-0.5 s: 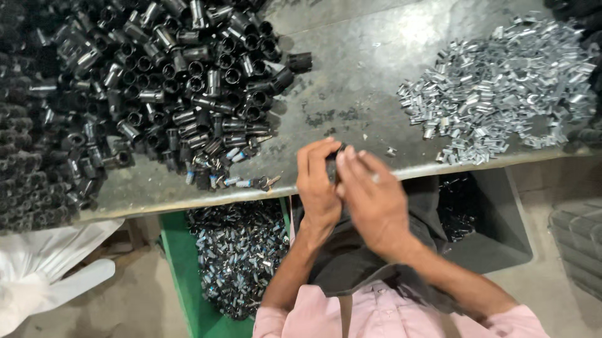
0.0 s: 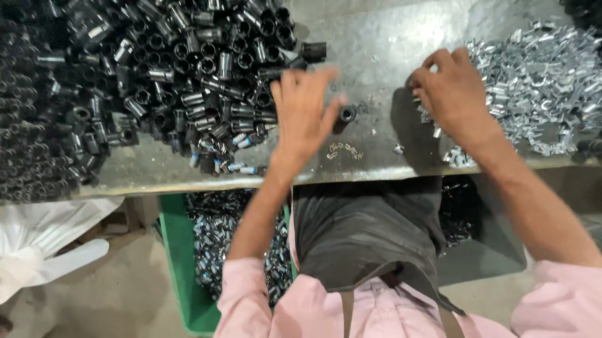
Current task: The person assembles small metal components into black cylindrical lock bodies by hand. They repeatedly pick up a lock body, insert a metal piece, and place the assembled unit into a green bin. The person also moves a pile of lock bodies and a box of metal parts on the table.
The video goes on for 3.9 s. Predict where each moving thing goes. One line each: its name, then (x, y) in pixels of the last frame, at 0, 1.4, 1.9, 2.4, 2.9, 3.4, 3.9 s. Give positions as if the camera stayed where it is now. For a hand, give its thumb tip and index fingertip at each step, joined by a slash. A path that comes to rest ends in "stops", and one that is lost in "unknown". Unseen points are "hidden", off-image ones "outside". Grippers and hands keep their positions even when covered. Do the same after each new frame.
black cylindrical lock body: hidden (344, 171) (324, 120) stops
black cylindrical lock body: (313, 52) (313, 52) (313, 52) (304, 94) (338, 169) (339, 171) (328, 174)
left hand: (341, 98)/(331, 71) (344, 179)/(346, 155) (330, 132)/(321, 103) (314, 109)/(307, 87) (341, 178)/(344, 151) (341, 178)/(333, 160) (325, 180)/(318, 162)
right hand: (416, 91)/(412, 83) (361, 175)/(358, 164) (401, 105)/(402, 98) (400, 117)/(403, 109) (364, 165)/(364, 155) (358, 175)/(357, 168) (347, 199)/(343, 170)

